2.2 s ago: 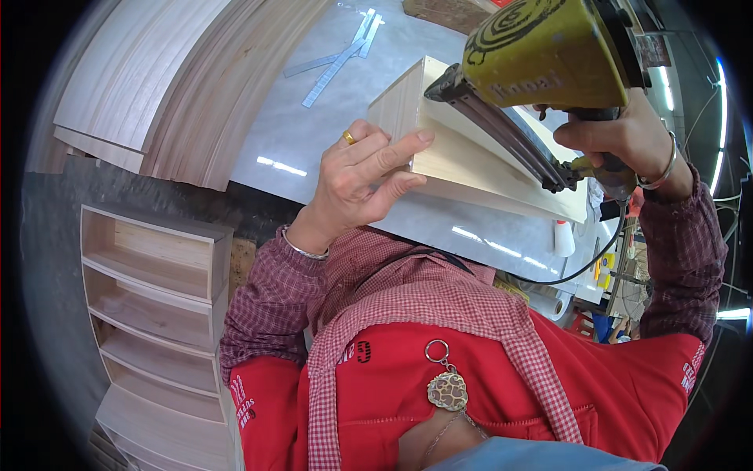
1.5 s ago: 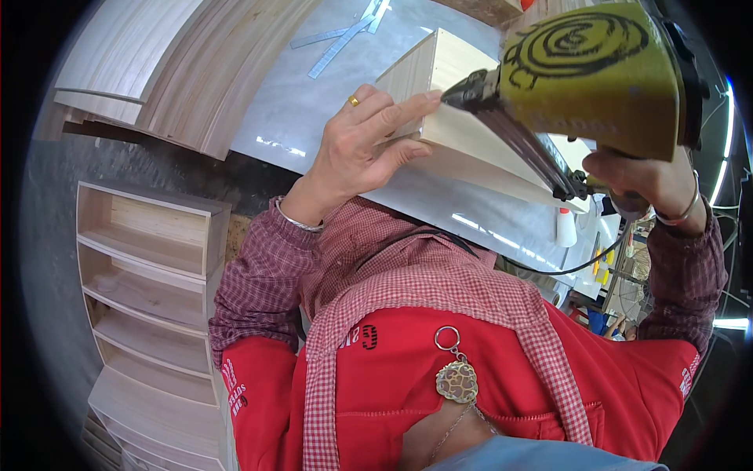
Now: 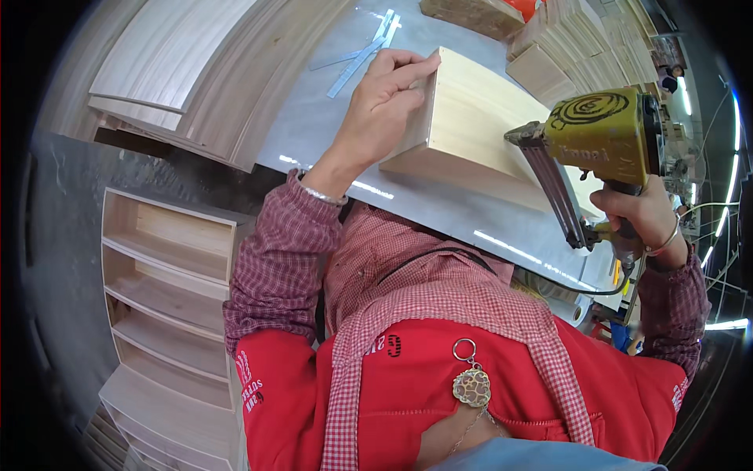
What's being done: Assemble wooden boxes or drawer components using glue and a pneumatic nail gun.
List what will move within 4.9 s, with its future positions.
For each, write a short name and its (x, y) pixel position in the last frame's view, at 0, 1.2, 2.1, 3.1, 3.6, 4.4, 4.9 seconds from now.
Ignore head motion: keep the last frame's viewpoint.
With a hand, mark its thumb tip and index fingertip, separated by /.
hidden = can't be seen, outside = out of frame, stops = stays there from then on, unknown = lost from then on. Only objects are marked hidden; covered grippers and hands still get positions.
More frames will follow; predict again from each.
yellow pneumatic nail gun: (588, 153) (616, 248) (589, 227) (592, 234) stops
long open wooden box: (482, 130) (460, 99) (460, 99) (454, 92) (463, 91) stops
left hand: (415, 95)/(438, 67) (541, 56)/(542, 56) (533, 129)/(535, 125) (393, 33)/(387, 21) (458, 4)/(458, 4) (455, 15)/(456, 17) (448, 18)/(448, 18)
right hand: (598, 203)/(604, 202) (607, 250)/(612, 256) (579, 236)/(599, 229) (572, 184)/(580, 174) (496, 9)/(484, 7) (478, 19)/(462, 18) (472, 24)/(456, 18)

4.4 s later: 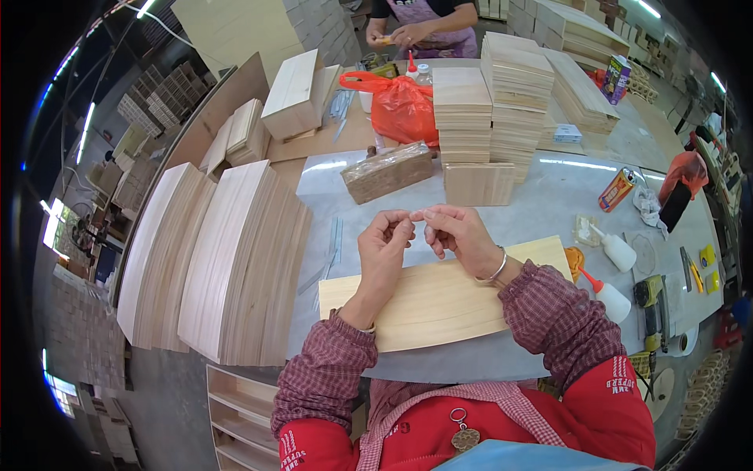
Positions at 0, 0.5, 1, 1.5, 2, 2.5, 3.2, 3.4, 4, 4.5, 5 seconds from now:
left hand: (408, 222)/(412, 219) (405, 225)/(407, 222) (401, 226)/(402, 224) (401, 230)/(402, 228) stops
right hand: (426, 216)/(414, 221) (424, 224)/(411, 224) (420, 233)/(406, 227) (419, 244)/(405, 229) (422, 248)/(409, 230) unknown

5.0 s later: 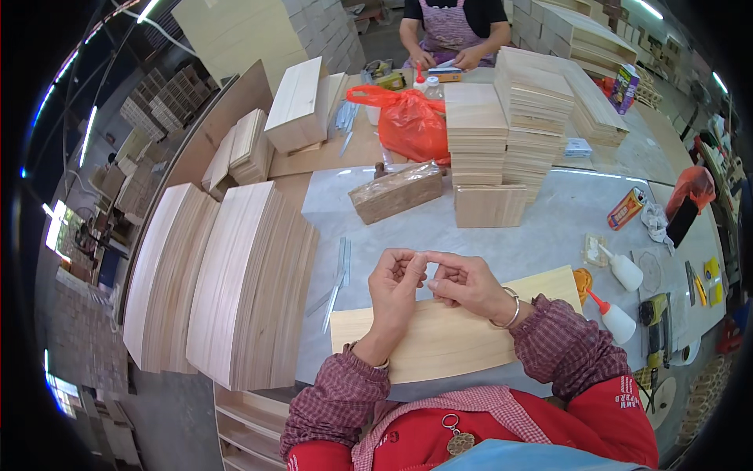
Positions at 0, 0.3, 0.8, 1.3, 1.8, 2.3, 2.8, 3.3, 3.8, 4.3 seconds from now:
left hand: (416, 259)/(417, 259) (418, 260)/(416, 261) (415, 258)/(417, 265) (402, 255)/(407, 261) (404, 255)/(409, 254) (410, 257)/(411, 253) (411, 263)/(411, 260) (410, 260)/(410, 260) (407, 259)/(405, 260) (422, 281)/(418, 278)
right hand: (432, 289)/(418, 261) (434, 288)/(419, 261) (431, 293)/(415, 267) (428, 297)/(409, 266) (429, 298)/(410, 257) (429, 298)/(410, 255) (428, 297)/(412, 258) (432, 290)/(417, 259) (434, 285)/(420, 260) (440, 343)/(435, 314)

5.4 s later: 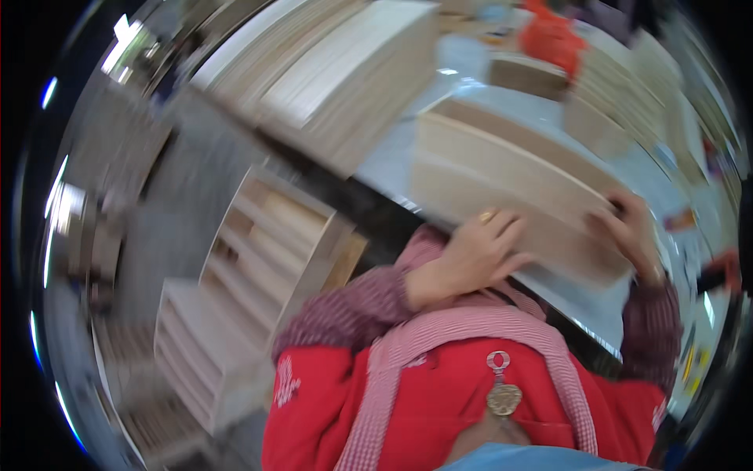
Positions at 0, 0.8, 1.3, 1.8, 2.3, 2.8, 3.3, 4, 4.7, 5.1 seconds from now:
long open wooden box: (518, 194) (196, 272) (199, 296) (201, 304) (199, 300) (215, 278) stops
small rectangular wooden panel: (594, 127) (594, 127) (594, 127) (594, 127) (594, 127) (594, 127) (594, 127) (594, 127) (594, 127) (574, 115)
left hand: (526, 258)/(523, 219) (186, 294)/(192, 288) (175, 309)/(177, 314) (190, 308)/(185, 308) (237, 348)/(226, 341) (217, 354)/(208, 344) (331, 227)/(320, 243) (451, 230)/(461, 224) (489, 167)/(496, 150) (539, 130)/(534, 108)
right hand: (596, 213)/(600, 212) (355, 304)/(326, 300) (485, 252)/(474, 242) (486, 253)/(477, 245) (477, 247)/(468, 240) (463, 258)/(456, 250) (519, 270)/(518, 263) (562, 308)/(563, 299) (586, 198)/(588, 189) (584, 154)/(594, 147)

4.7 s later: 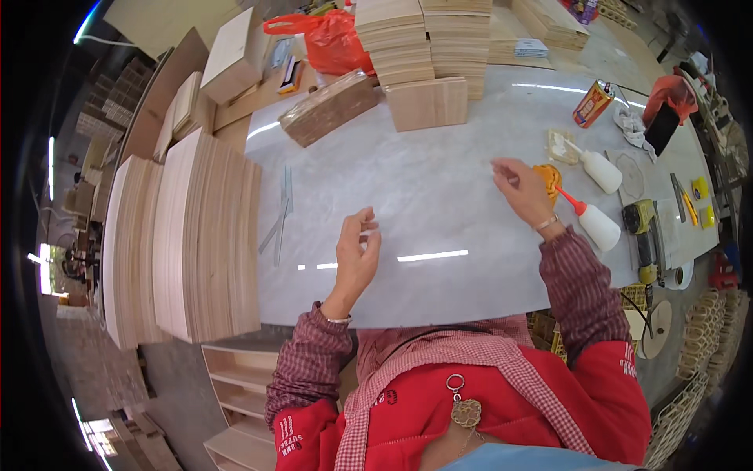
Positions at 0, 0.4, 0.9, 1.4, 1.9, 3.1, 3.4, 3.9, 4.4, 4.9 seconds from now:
small rectangular wooden panel: (427, 105) (430, 105) (412, 169) (420, 265) (460, 257) (464, 259) (468, 260) (468, 258) (466, 270) (472, 279)
long pale wooden board: (114, 245) (114, 245) (114, 245) (114, 245) (114, 245) (112, 239) (111, 241) (89, 229) (326, 170) (346, 167)
left hand: (378, 235)/(374, 212) (407, 142)/(387, 122) (438, 211)/(414, 178) (386, 281)/(384, 264) (182, 306)/(156, 297) (115, 333)/(114, 332) (102, 338)/(103, 334) (91, 305)/(93, 305) (325, 255)/(333, 236) (355, 260)/(345, 231)
right hand: (498, 181)/(496, 167) (470, 125)/(476, 106) (438, 200)/(438, 185) (478, 249)/(470, 232) (504, 248)/(497, 236) (504, 255)/(499, 248) (508, 253)/(501, 245) (504, 255)/(498, 246) (504, 269)/(500, 256) (507, 276)/(504, 264)

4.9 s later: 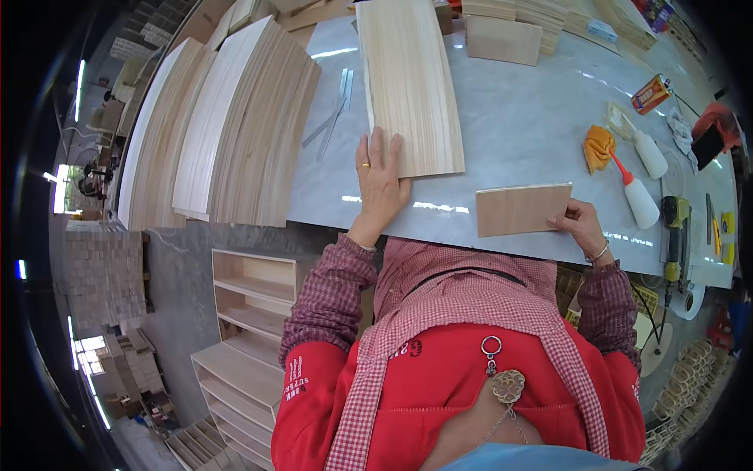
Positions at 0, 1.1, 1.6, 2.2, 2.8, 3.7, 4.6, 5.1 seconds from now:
small rectangular wooden panel: (524, 210) (525, 219) (469, 182) (451, 170) (459, 172) (464, 169) stops
long pale wooden board: (411, 82) (420, 103) (425, 95) (431, 96) stops
left hand: (404, 173)/(402, 138) (395, 158)/(383, 150) (391, 127)/(391, 129) (401, 131)/(400, 134) (402, 141)/(399, 139) (416, 174)/(412, 148) stops
right hand: (552, 223)/(550, 211) (551, 224)/(552, 214) (507, 184)/(507, 177) (493, 175)/(491, 163) (508, 156)/(505, 136) (510, 152)/(507, 134) (513, 152)/(513, 144) (511, 154)/(510, 146)

